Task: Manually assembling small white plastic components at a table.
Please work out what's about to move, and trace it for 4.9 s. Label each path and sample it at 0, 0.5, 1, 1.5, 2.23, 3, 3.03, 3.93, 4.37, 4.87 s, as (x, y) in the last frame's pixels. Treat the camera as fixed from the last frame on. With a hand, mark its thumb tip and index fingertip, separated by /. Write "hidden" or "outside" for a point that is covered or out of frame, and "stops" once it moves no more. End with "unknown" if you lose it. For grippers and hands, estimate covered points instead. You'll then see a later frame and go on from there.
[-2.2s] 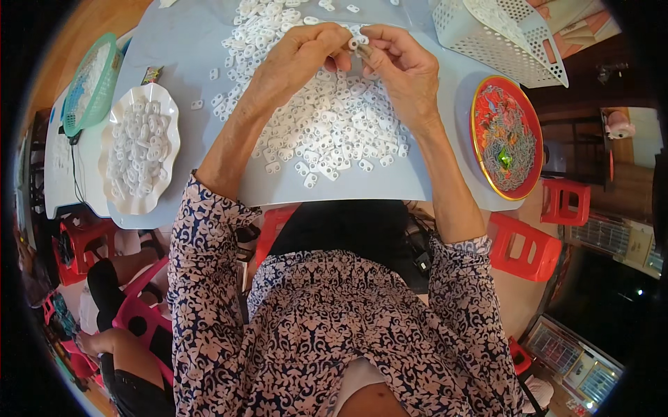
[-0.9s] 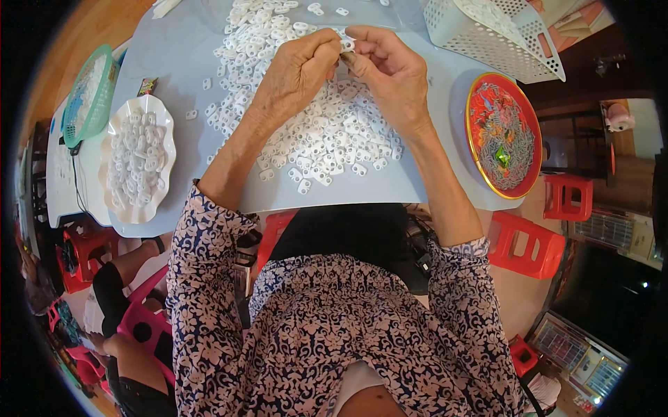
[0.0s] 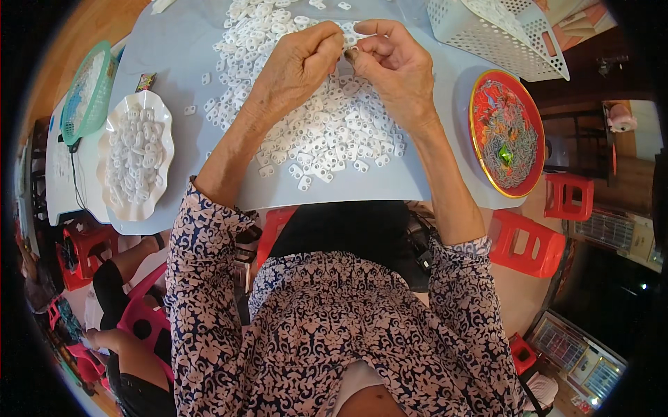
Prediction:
left hand: (336, 37)/(331, 58) (337, 41)/(335, 60) (336, 40)/(330, 60) (337, 33)/(345, 51) (341, 41)/(337, 60) (336, 40)/(337, 59) (337, 40)/(337, 60) (343, 43)/(336, 62) (344, 43)/(339, 63) (340, 38)/(337, 58)
right hand: (355, 57)/(358, 32) (354, 57)/(356, 37) (355, 59)/(358, 36) (357, 52)/(362, 30) (357, 55)/(364, 33) (342, 65)/(346, 39) (343, 65)/(347, 40) (348, 61)/(352, 46) (346, 59)/(355, 46) (351, 53)/(348, 39)

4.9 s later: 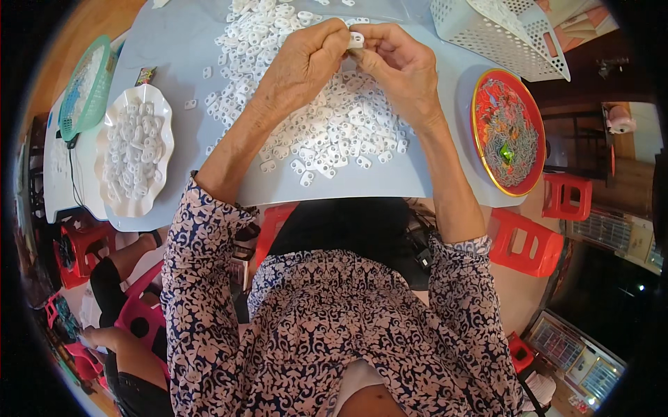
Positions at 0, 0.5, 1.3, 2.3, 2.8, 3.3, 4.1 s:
white plastic two-hole piece: hidden hidden (374, 52) (351, 34) (355, 43) (358, 42) (351, 39)
left hand: (345, 34)/(342, 54) (344, 51)/(341, 58) (321, 19)/(327, 35) (342, 39)/(345, 47) (343, 39)/(348, 47) (350, 47)/(353, 55) (345, 44)/(352, 48)
right hand: (356, 50)/(353, 36) (361, 48)/(355, 41) (391, 44)/(387, 37) (360, 33)/(351, 29) (364, 38)/(357, 35) (369, 36)/(362, 36) (360, 40)/(354, 42)

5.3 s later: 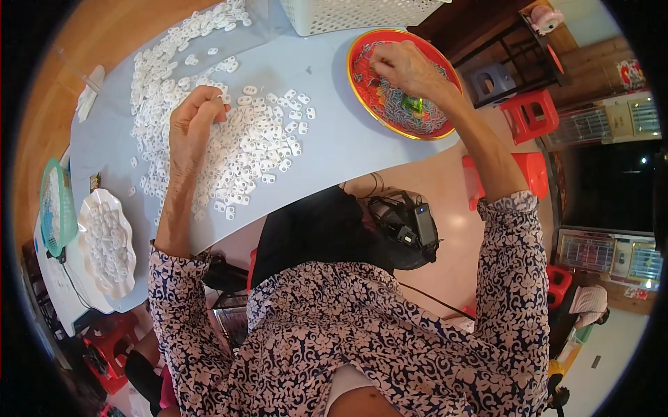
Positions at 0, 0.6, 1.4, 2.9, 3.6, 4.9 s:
right hand: (378, 65)/(380, 63) (378, 63)/(384, 62) (377, 54)/(376, 53) (368, 62)/(370, 65) (361, 55)/(359, 49) (226, 81)/(223, 72)

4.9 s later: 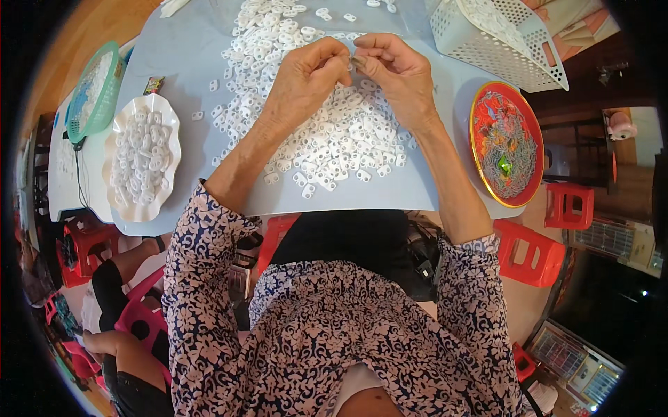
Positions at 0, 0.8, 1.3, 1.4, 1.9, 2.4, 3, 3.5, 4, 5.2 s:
left hand: (343, 60)/(349, 66) (347, 60)/(353, 59) (352, 63)/(357, 67) (352, 62)/(360, 67) (350, 63)/(357, 68) (345, 53)/(357, 56) (365, 85)/(361, 80) (361, 67)/(362, 60) (365, 59)/(366, 47) (340, 43)/(348, 55)
right hand: (360, 56)/(358, 44) (365, 49)/(360, 57) (365, 52)/(361, 59) (365, 54)/(360, 60) (366, 55)/(360, 60) (367, 50)/(362, 52) (389, 40)/(384, 38) (384, 45)/(375, 44) (387, 43)/(378, 43) (362, 62)/(363, 43)

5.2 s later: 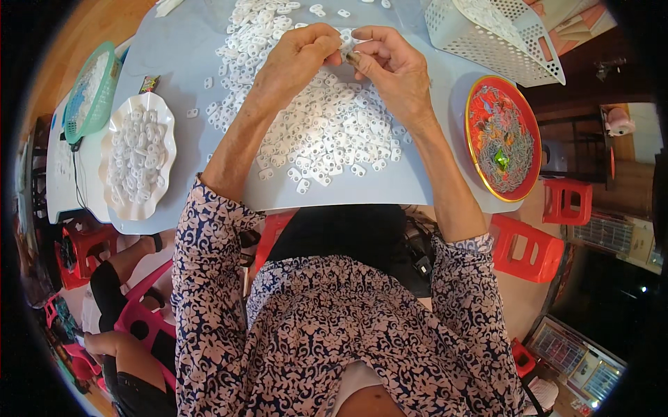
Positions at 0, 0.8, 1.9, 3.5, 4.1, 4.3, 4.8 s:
white plastic two-hole piece: (348, 46) (354, 45) (355, 57) hidden hidden hidden hidden
left hand: (333, 39)/(341, 50) (343, 43)/(345, 61) (344, 49)/(336, 66) (337, 44)/(339, 57) (340, 43)/(341, 56) (340, 43)/(343, 56) (346, 51)/(345, 63)
right hand: (355, 57)/(356, 38) (356, 55)/(355, 40) (347, 70)/(351, 54) (446, 26)/(446, 25) (372, 67)/(371, 60) (369, 65)/(373, 63) (414, 93)/(409, 86)

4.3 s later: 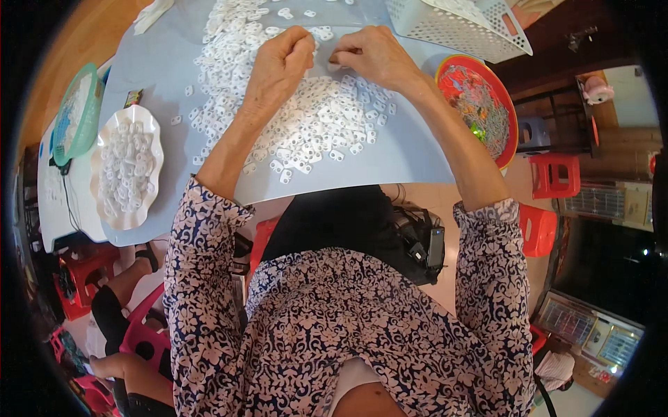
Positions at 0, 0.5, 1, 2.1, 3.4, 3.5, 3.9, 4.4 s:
white plastic two-hole piece: hidden (374, 83) (367, 59) (312, 26) hidden hidden hidden hidden
left hand: (308, 41)/(313, 53) (315, 47)/(316, 59) (322, 48)/(322, 58) (308, 31)/(318, 35) (289, 28)/(297, 34) (290, 33)/(298, 39) (293, 38)/(302, 44) (296, 42)/(304, 48)
right hand: (338, 59)/(342, 57) (385, 80)/(379, 75) (369, 65)/(367, 64) (320, 23)/(319, 30) (376, 41)/(376, 37) (393, 42)/(393, 40) (462, 76)/(462, 71) (474, 81)/(471, 76)

